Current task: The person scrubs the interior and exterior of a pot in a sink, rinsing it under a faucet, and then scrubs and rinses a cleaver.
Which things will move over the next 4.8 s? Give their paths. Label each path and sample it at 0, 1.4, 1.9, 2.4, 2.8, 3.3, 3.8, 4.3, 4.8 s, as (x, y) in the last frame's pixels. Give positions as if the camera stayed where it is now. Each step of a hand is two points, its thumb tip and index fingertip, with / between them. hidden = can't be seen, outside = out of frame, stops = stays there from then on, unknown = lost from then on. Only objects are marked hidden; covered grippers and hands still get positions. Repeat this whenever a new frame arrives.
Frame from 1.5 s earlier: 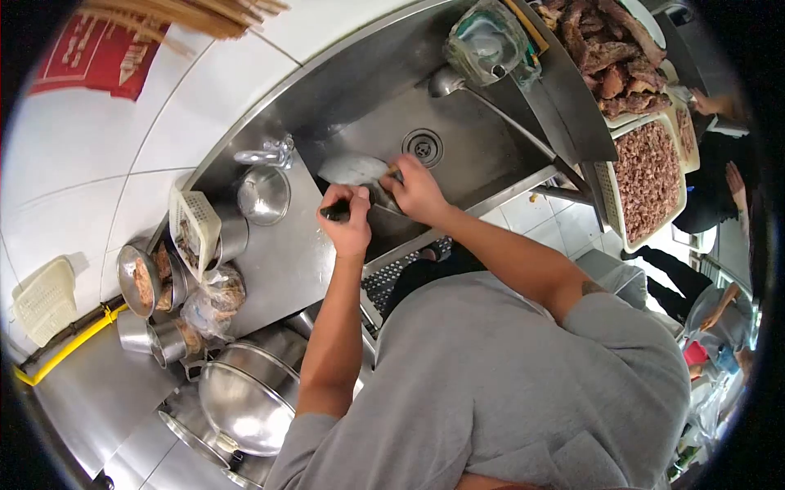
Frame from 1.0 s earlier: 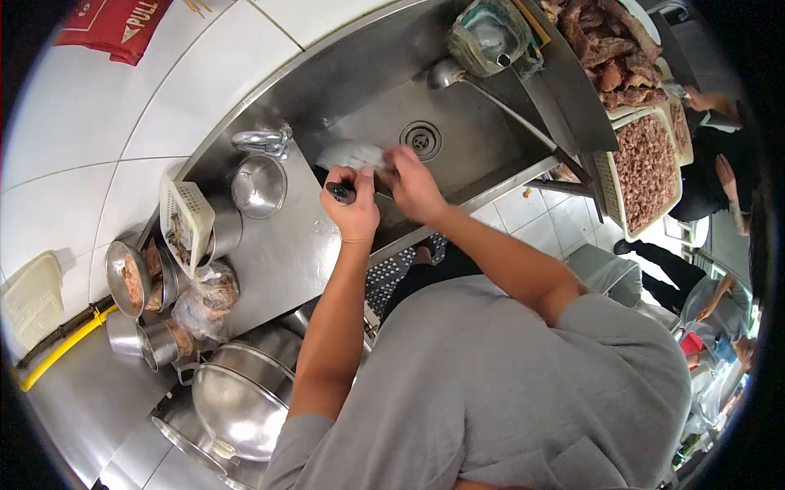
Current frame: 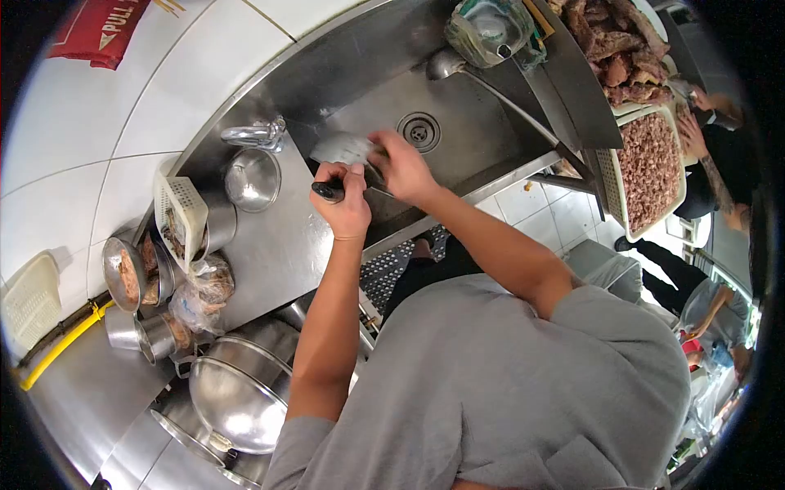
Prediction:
metal pot with black handle: (356, 159) (364, 172) (364, 167) (376, 157) (370, 160) (369, 163) (369, 158) (363, 155) (359, 164)
small scouring sponge: (377, 154) (360, 140) (381, 145) (405, 156) (405, 157) (357, 135) (371, 137) (393, 140) (350, 139)
left hand: (357, 164)/(349, 182) (352, 165)/(345, 182) (343, 167)/(334, 182) (343, 168)/(335, 184) (343, 171)/(336, 188) (342, 172)/(335, 188) (343, 172)/(335, 187) stops
right hand: (378, 159)/(379, 146) (364, 148)/(359, 129) (372, 154)/(365, 136) (389, 156)/(383, 142) (382, 151)/(376, 139) (359, 139)/(354, 129) (367, 141)/(361, 135) (373, 140)/(370, 140) (350, 147)/(343, 133)

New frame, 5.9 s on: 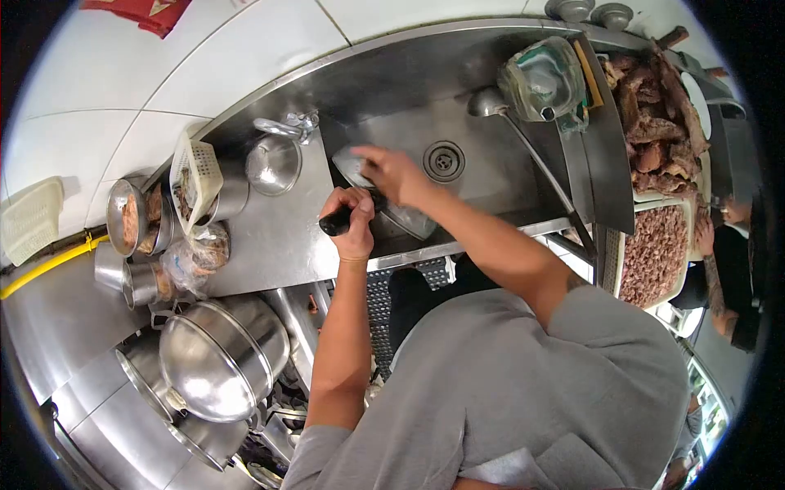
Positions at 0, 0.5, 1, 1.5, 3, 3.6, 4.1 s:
metal pot with black handle: (383, 198) (380, 195) (384, 205) (373, 214) (392, 237) (392, 221) (389, 223)
small scouring sponge: (365, 167) (386, 167) (403, 204) (403, 161) (513, 397) (543, 376) (507, 399)
left hand: (365, 199)/(355, 210) (373, 201)/(362, 209) (381, 200)/(366, 210) (357, 194)/(345, 203) (355, 196)/(343, 197) (339, 179)/(331, 175) (337, 176)/(333, 174)
right hand: (364, 174)/(355, 157) (387, 174)/(388, 153) (400, 202)/(411, 183) (399, 164)/(408, 155) (508, 397)/(513, 394) (541, 375)/(543, 375) (506, 399)/(509, 397)

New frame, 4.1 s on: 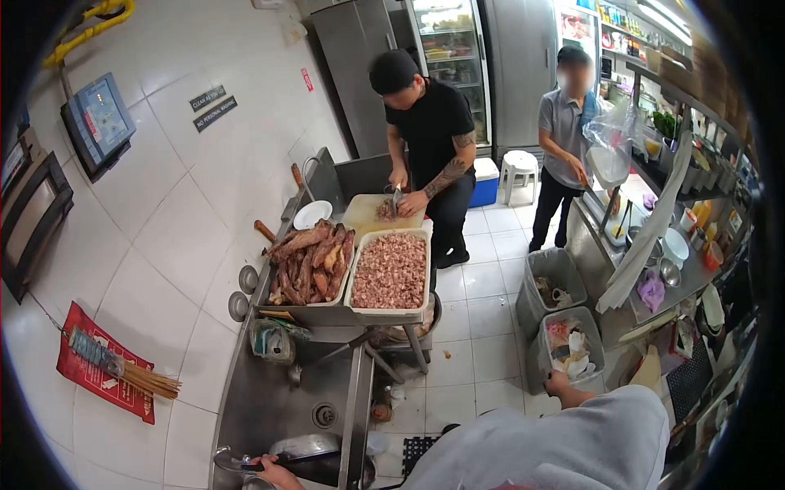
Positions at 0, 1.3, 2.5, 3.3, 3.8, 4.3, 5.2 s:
small scouring sponge: (548, 380) (542, 362) (544, 339) (566, 285) (568, 279) (568, 286) (564, 348)
left hand: (262, 455)/(259, 456) (264, 460)/(257, 475) (264, 457)/(252, 475) (261, 456)/(255, 469) (264, 458)/(251, 477) (262, 457)/(255, 469) (262, 457)/(259, 456)
right hand: (545, 382)/(549, 377) (540, 361)/(545, 357) (540, 340)/(545, 339) (563, 281)/(567, 283) (565, 277)/(569, 275) (566, 285)/(570, 283) (564, 351)/(568, 347)

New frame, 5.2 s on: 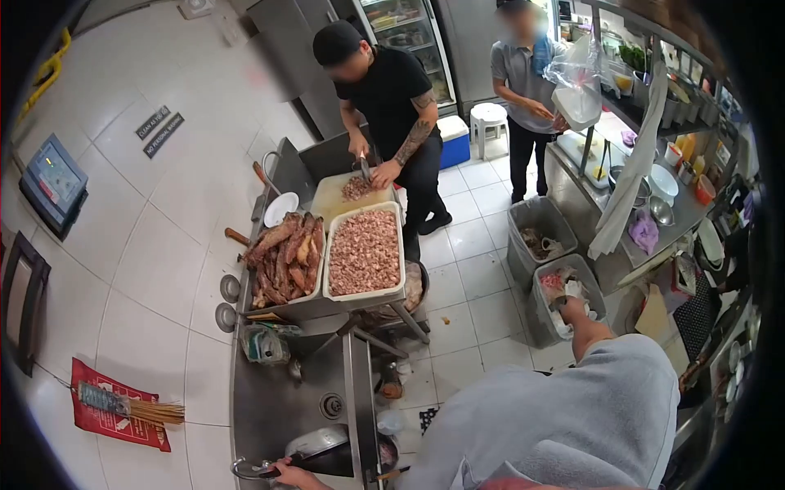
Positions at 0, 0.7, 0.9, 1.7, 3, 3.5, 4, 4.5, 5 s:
metal pot with black handle: (319, 447) (319, 446) (318, 446) (315, 439) (313, 444) (310, 445) (298, 438) (303, 443) (299, 435)
small scouring sponge: (559, 303) (549, 297) (544, 306) (552, 312) (549, 321) (549, 323) (538, 310) stops
left hand: (277, 461)/(274, 460) (277, 461)/(274, 462) (275, 461)/(272, 461) (276, 441)/(273, 441) (272, 448)/(270, 450) (267, 452)/(270, 452) (255, 444)/(261, 444) (319, 444)/(311, 450) (322, 437)/(315, 444)
right hand: (559, 306)/(563, 301) (550, 301)/(551, 297) (543, 307)/(546, 304) (556, 319)/(562, 315) (550, 326)/(553, 320) (554, 330)/(555, 324) (537, 314)/(537, 305) (546, 322)/(548, 315) (539, 317)/(539, 305)

